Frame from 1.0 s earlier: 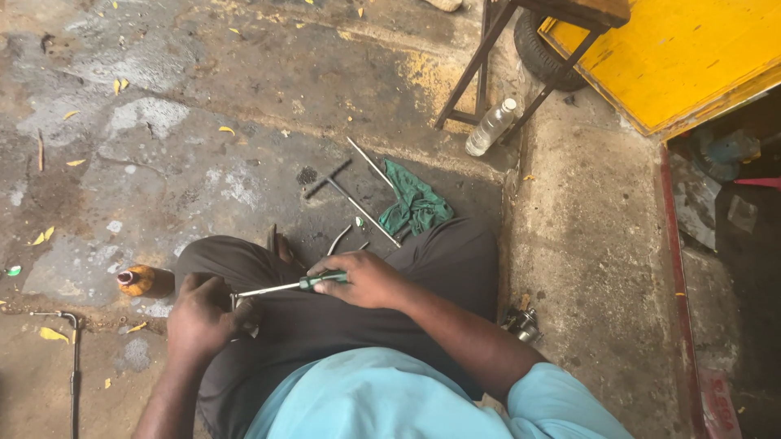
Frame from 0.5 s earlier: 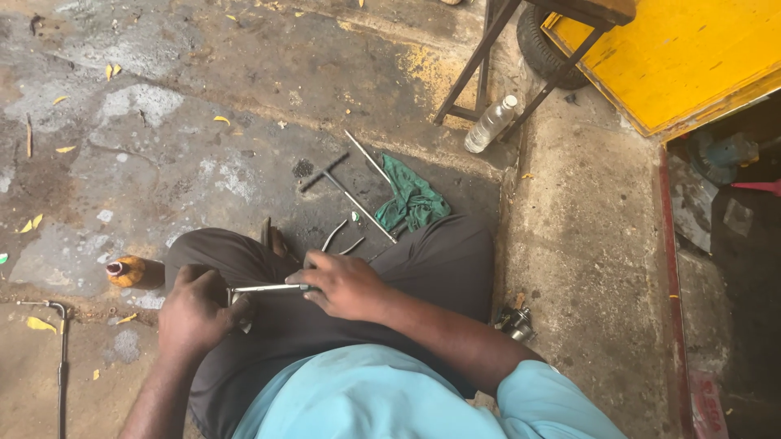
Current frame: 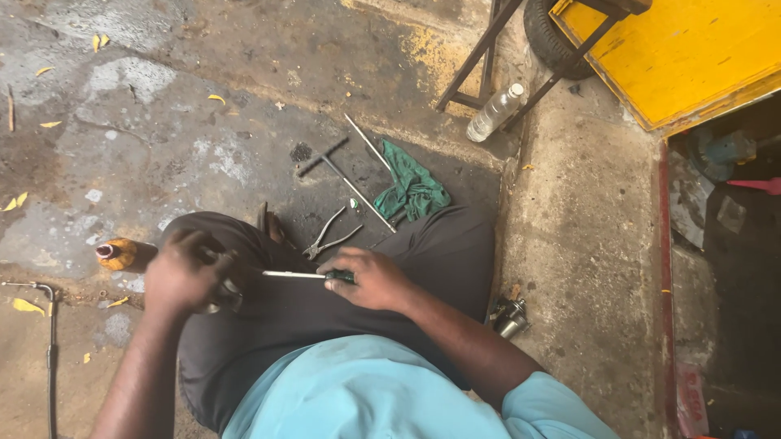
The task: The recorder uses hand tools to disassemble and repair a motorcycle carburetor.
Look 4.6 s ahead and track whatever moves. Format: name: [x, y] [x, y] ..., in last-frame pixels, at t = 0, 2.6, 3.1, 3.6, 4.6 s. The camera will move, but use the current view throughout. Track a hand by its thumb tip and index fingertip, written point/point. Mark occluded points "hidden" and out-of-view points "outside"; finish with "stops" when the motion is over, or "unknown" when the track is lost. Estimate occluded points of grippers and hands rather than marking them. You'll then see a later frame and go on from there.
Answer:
green-handled screwdriver: [320, 276] [273, 266] stops
metal motorcycle carburetor: [221, 285] hidden [214, 256] [210, 244] [208, 236]
right hand: [328, 286]/[322, 273] [292, 270]/[275, 254] [293, 269]/[283, 258] [289, 273]/[280, 266] [284, 276]/[268, 260]

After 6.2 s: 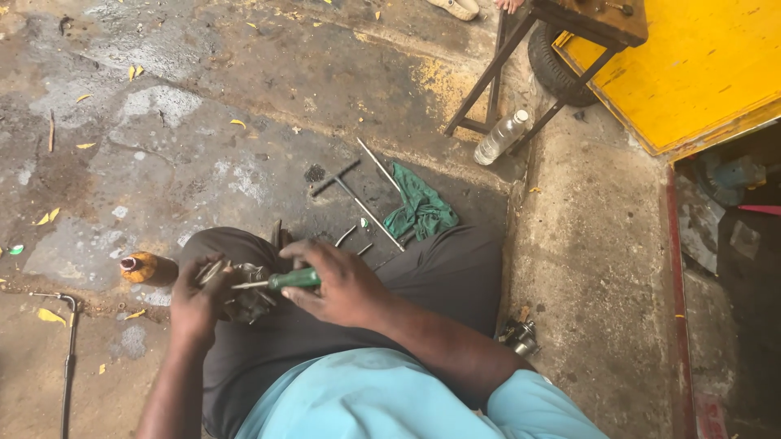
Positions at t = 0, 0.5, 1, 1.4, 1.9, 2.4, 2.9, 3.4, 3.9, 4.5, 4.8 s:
green-handled screwdriver: [271, 283] [270, 281] [301, 234] [288, 246] [285, 244] [312, 248] [300, 242] [303, 247] [304, 246] [301, 254] [322, 253]
metal motorcycle carburetor: [242, 294] [244, 295] [238, 266] [243, 275] [239, 279] [260, 289] [249, 277] [250, 280] [249, 280] [253, 283] [260, 285]
left hand: [223, 268]/[219, 254] [236, 268]/[238, 260] [239, 252]/[237, 241] [245, 259]/[234, 245] [244, 257]/[230, 245] [269, 264]/[265, 257] [258, 255]/[248, 240] [264, 256]/[247, 245] [262, 257]/[244, 245] [263, 258]/[249, 244] [262, 261]/[252, 248]
right hand: [283, 286]/[289, 253] [278, 286]/[285, 240] [318, 240]/[327, 227] [306, 238]/[312, 235] [303, 236]/[311, 234] [323, 241]/[332, 239] [320, 233]/[329, 234] [322, 236]/[331, 238] [324, 236]/[335, 238] [319, 261]/[316, 254] [341, 252]/[337, 241]

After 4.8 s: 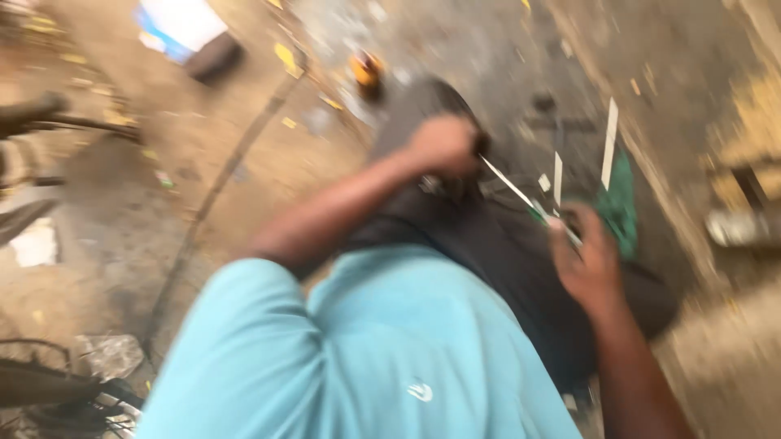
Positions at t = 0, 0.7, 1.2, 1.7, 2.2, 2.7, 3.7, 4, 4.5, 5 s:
green-handled screwdriver: [535, 207] [530, 186] [521, 189] [530, 204] [533, 205] [539, 202] stops
left hand: [471, 165]/[472, 147] [465, 159]/[473, 147] [456, 157]/[461, 143] [462, 168]/[464, 157] [462, 172]/[469, 160] [462, 166]/[469, 157] [464, 163]/[469, 158] stops
right hand: [553, 222]/[558, 209] [549, 204]/[589, 167] [550, 203]/[590, 183] [541, 214]/[589, 189] [547, 216]/[617, 186] [545, 218]/[617, 189] [563, 219]/[615, 192] [554, 224]/[617, 196] [554, 221]/[608, 194] [555, 220]/[609, 194]

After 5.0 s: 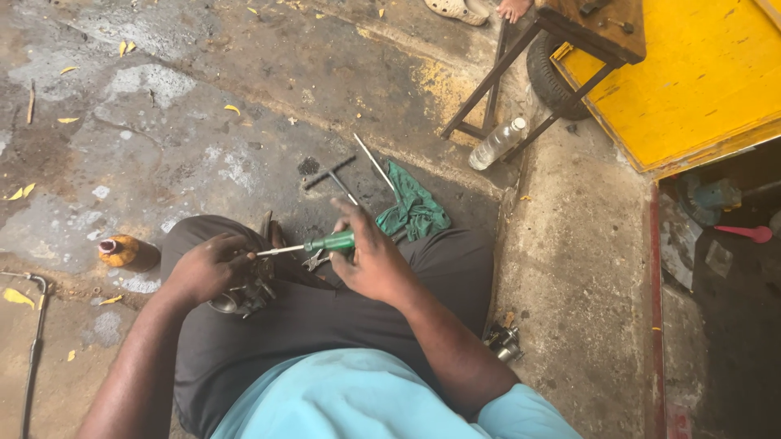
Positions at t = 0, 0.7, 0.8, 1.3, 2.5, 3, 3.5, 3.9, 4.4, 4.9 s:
green-handled screwdriver: [307, 246] [307, 249] [307, 249] [305, 255] [282, 247] [294, 253] [296, 254] [293, 253] [310, 254] [256, 261]
metal motorcycle carburetor: [248, 290] [246, 290] [246, 290] [235, 272] [232, 272] [243, 277] [244, 278] [242, 278] [241, 277] [234, 285]
left hand: [250, 257]/[250, 251] [249, 258]/[250, 253] [248, 259]/[249, 253] [236, 230]/[230, 223] [236, 227]/[235, 228] [246, 237]/[247, 238] [246, 239]/[247, 241] [246, 240]/[245, 243] [243, 239]/[244, 242] [244, 237]/[242, 235]
right hand: [325, 246]/[337, 203] [322, 252]/[337, 209] [323, 248]/[331, 220] [329, 256]/[335, 244] [308, 236]/[315, 208] [313, 255]/[321, 211] [311, 253]/[322, 209] [310, 257]/[321, 212] [320, 253]/[327, 239] [236, 271]/[251, 263]

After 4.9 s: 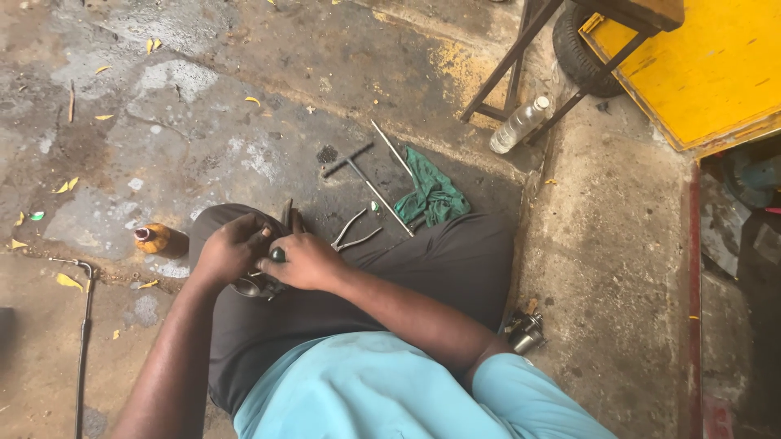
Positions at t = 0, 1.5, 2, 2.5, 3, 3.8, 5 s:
green-handled screwdriver: [278, 255] [278, 252] [279, 254] [280, 253] [336, 265] hidden [280, 215]
metal motorcycle carburetor: [259, 278] [261, 278] [260, 279] [262, 279] [266, 265] [264, 253] [262, 248]
left hand: [267, 231]/[265, 229] [266, 235]/[269, 230] [269, 234]/[271, 230] [268, 234]/[271, 229] [266, 229]/[269, 229] [267, 223]/[263, 219] [238, 230]/[231, 225]
right hand: [260, 265]/[274, 257] [262, 265]/[272, 255] [261, 265]/[272, 257] [265, 264]/[271, 253] [306, 232]/[302, 230] [266, 280]/[281, 252] [261, 215]/[262, 206]

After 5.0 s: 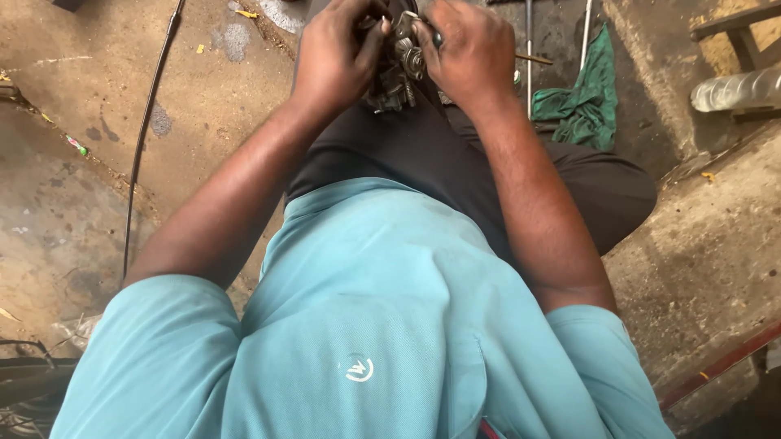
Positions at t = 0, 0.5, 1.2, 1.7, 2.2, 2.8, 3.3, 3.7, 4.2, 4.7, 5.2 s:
green-handled screwdriver: [438, 40] [448, 39] [443, 38] [527, 77] [569, 56] [498, 41] [430, 53] [423, 52] [422, 53] hidden hidden
left hand: [385, 26]/[381, 14] [381, 42]/[379, 29] [383, 46]/[377, 26] [378, 46]/[371, 26] [373, 46]/[366, 31] [372, 51]/[366, 33] [373, 51]/[365, 34] [374, 51]/[367, 32] [373, 60]/[370, 22] [386, 57]/[382, 26] [383, 61]/[377, 42]
right hand: [419, 25]/[427, 14] [420, 21]/[431, 21] [414, 23]/[427, 20] [539, 4]/outside outside [468, 34]/[466, 8] [403, 46]/[402, 32] [395, 41]/[395, 31] [402, 39]/[410, 25] [396, 31]/[412, 30] [394, 54]/[414, 37]

